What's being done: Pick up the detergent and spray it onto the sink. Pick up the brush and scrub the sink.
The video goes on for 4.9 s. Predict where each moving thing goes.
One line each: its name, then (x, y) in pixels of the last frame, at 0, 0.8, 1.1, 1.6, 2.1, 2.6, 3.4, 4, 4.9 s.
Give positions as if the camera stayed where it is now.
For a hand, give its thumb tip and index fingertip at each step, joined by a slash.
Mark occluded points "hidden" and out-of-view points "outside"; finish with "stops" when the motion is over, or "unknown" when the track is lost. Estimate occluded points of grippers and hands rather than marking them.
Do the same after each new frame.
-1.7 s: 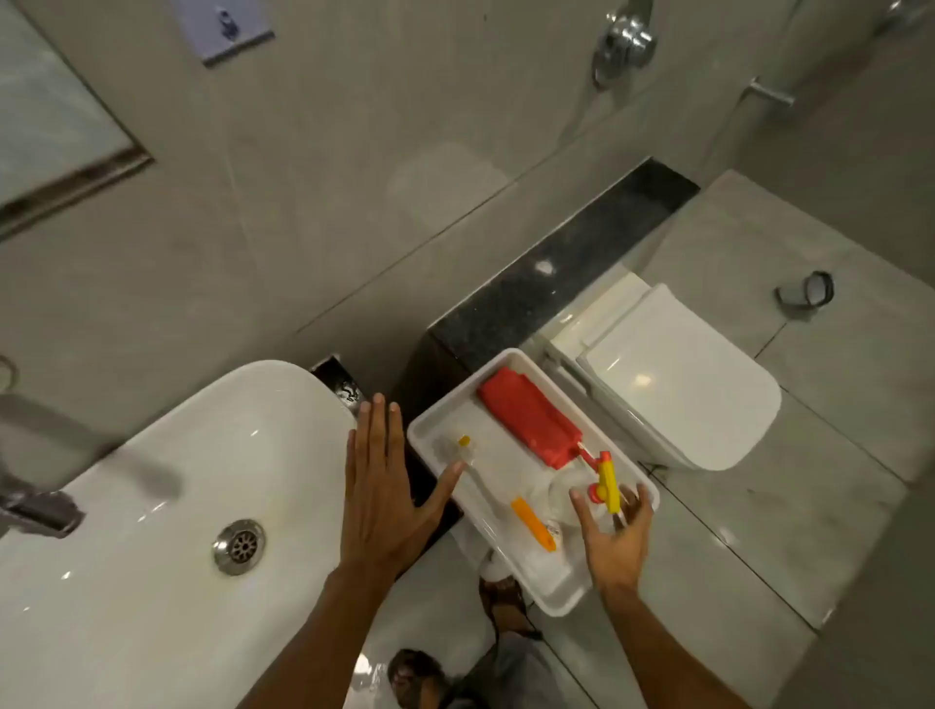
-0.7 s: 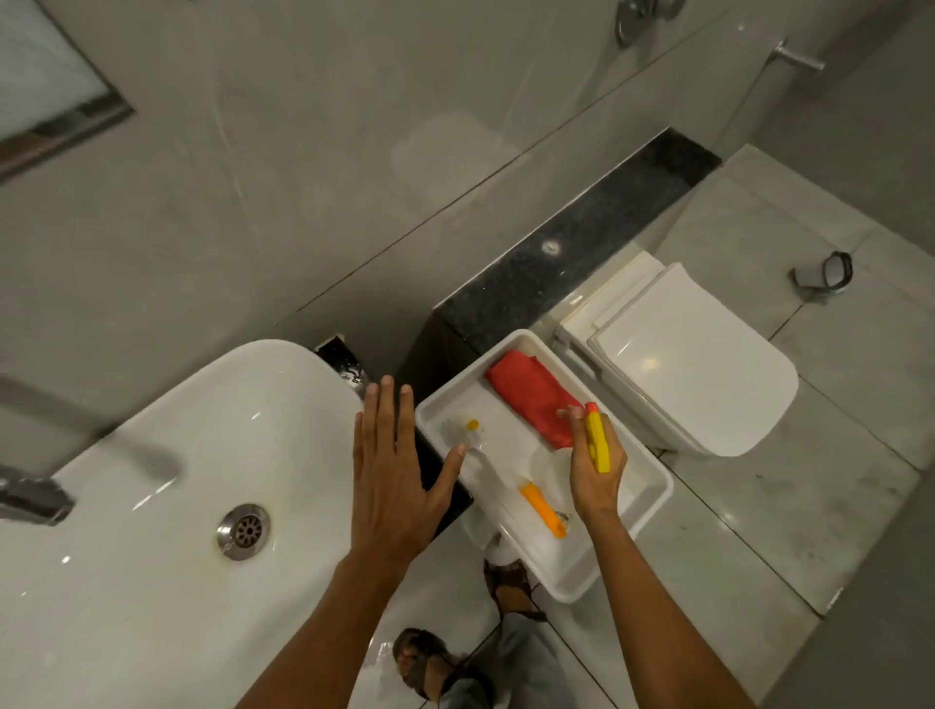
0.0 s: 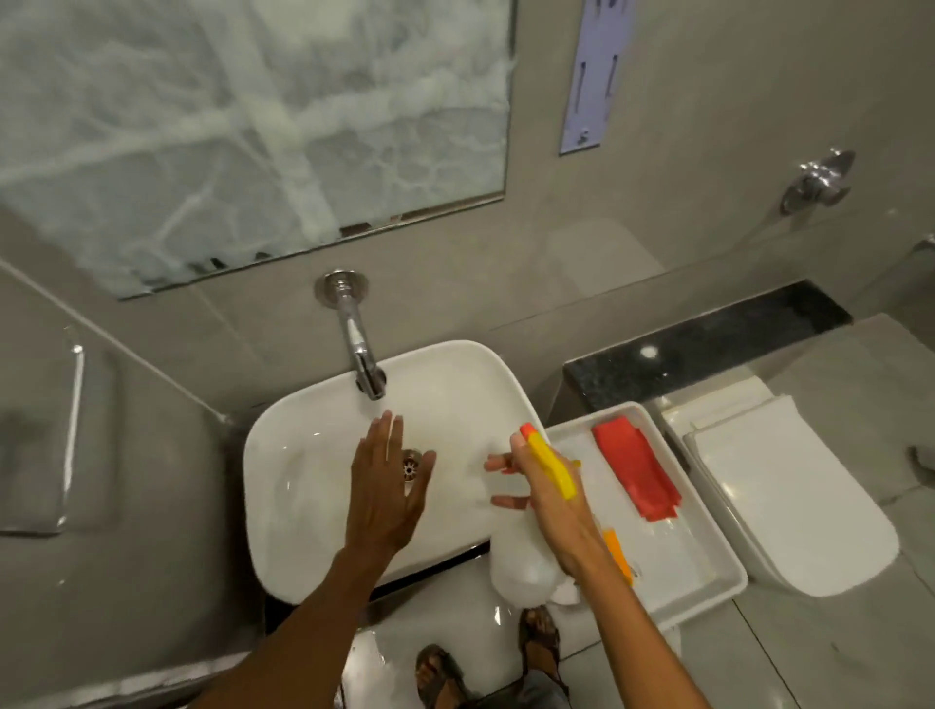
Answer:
white spray bottle with yellow and red nozzle: (530, 538) (416, 674) (452, 641) outside (389, 620) (465, 613) (566, 558) (670, 515) (660, 546)
left hand: (427, 455)/(397, 419) (301, 506)/(267, 478) (307, 505)/(271, 479) (303, 508)/(270, 481) (299, 508)/(269, 483) (308, 506)/(270, 480) (485, 455)/(455, 420) (611, 450)/(558, 395) (609, 447)/(563, 395)
right hand: (518, 433)/(504, 430) (415, 532)/(396, 569) (461, 505)/(443, 540) (406, 566)/(398, 609) (368, 488)/(357, 535) (460, 484)/(447, 514) (596, 451)/(574, 488) (668, 469)/(668, 470) (660, 507)/(666, 530)

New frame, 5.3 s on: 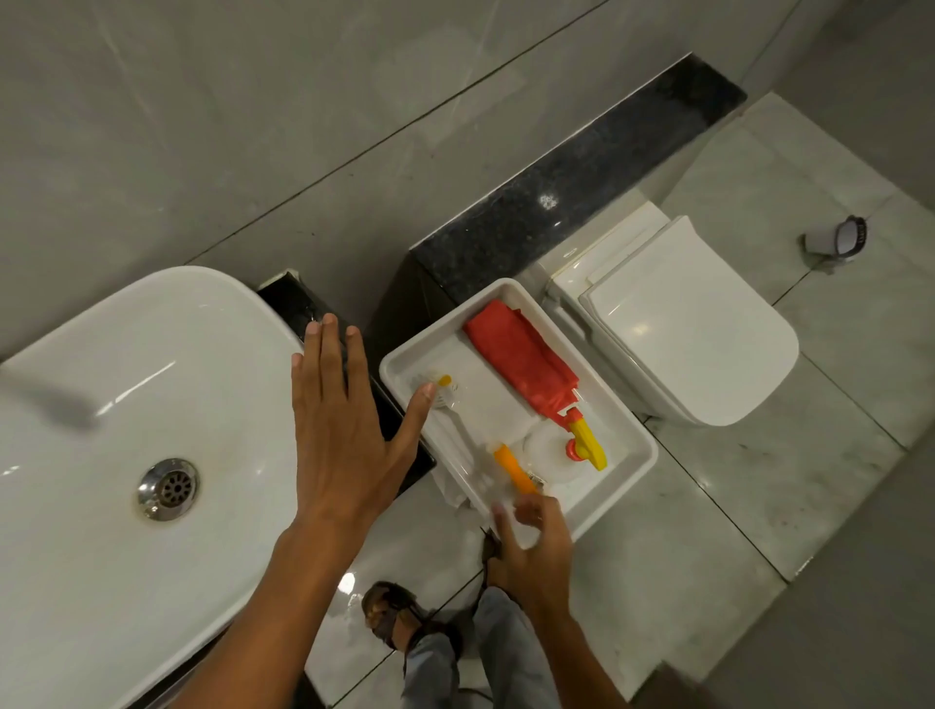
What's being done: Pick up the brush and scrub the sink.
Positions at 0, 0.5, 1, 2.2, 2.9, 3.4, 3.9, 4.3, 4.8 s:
scrub brush with orange handle: (489, 441) (479, 442) (495, 435) (69, 656) (20, 641) (97, 648) (244, 454) outside (250, 443)
left hand: (424, 382)/(343, 323) (420, 387)/(346, 328) (396, 389)/(339, 334) outside outside outside outside outside outside
right hand: (494, 507)/(513, 502) (491, 490)/(499, 447) (493, 458)/(499, 463) (43, 699)/(89, 664) outside/(46, 638) (82, 702)/(111, 687) (230, 486)/(277, 467) outside (226, 470)/(282, 436)

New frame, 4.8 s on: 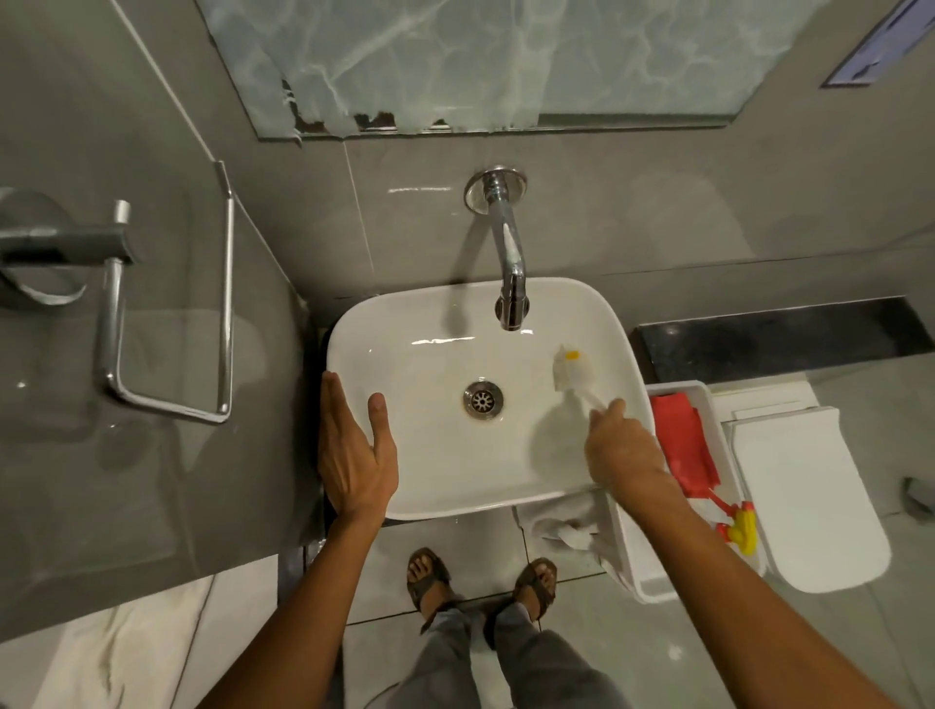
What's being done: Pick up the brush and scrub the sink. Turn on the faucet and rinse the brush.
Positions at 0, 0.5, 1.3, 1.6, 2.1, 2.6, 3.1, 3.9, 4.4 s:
scrub brush with orange handle: (596, 406) (425, 477) (533, 412) (530, 410) (530, 421) (534, 423) (537, 437) (539, 461) (548, 472)
chrome faucet tip knob: (513, 311) (513, 311) (513, 311) (510, 303) stops
left hand: (377, 398)/(334, 379) (373, 399)/(331, 377) (426, 374)/(402, 358) (548, 296)/(494, 325) (532, 299)/(492, 299) (527, 309)/(502, 325) (520, 316)/(494, 326) stops
right hand: (598, 416)/(618, 413) (426, 481)/(430, 487) (532, 419)/(540, 439) (529, 417)/(535, 439) (530, 440)/(535, 449) (537, 444)/(539, 456) (539, 452)/(540, 463) (558, 464)/(535, 493) (552, 474)/(554, 500)

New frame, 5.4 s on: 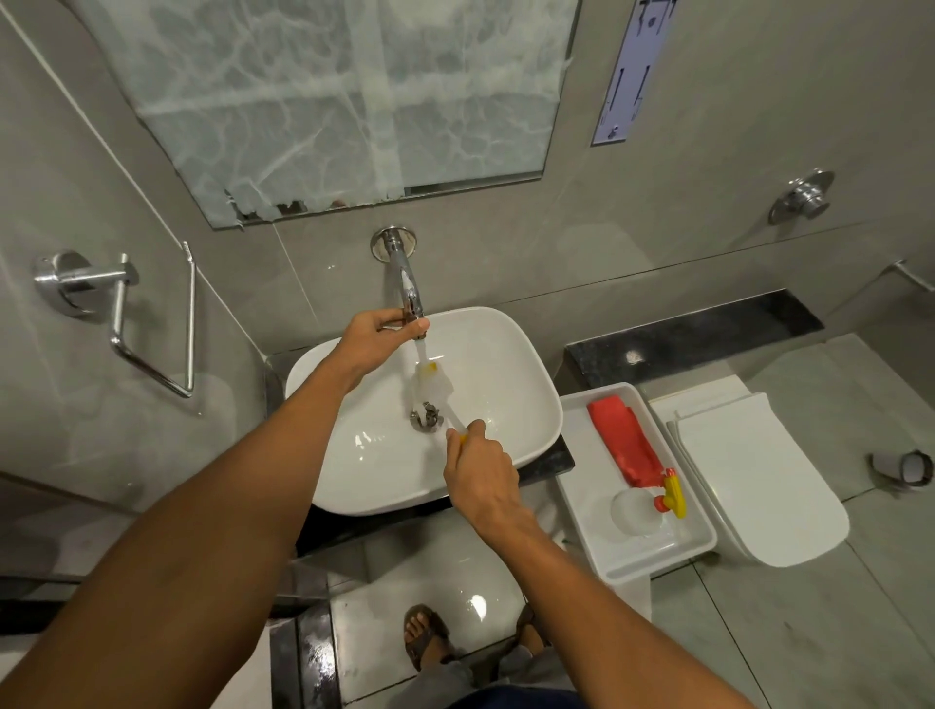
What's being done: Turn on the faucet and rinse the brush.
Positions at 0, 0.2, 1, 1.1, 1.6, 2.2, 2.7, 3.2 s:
scrub brush with orange handle: (454, 421) (455, 420) (454, 419) (458, 419) (466, 415) (606, 413) (610, 458) (594, 465)
left hand: (427, 321)/(421, 318) (425, 323)/(421, 318) (435, 320)/(419, 327) (435, 316)/(414, 332) (430, 311)/(405, 330) (538, 372)/(518, 373) (605, 404)/(559, 364) (596, 405)/(557, 367)
right hand: (455, 429)/(466, 441) (457, 428)/(468, 441) (456, 428)/(466, 442) (459, 426)/(468, 441) (466, 423)/(475, 437) (607, 418)/(602, 437) (613, 464)/(613, 482) (596, 470)/(596, 478)

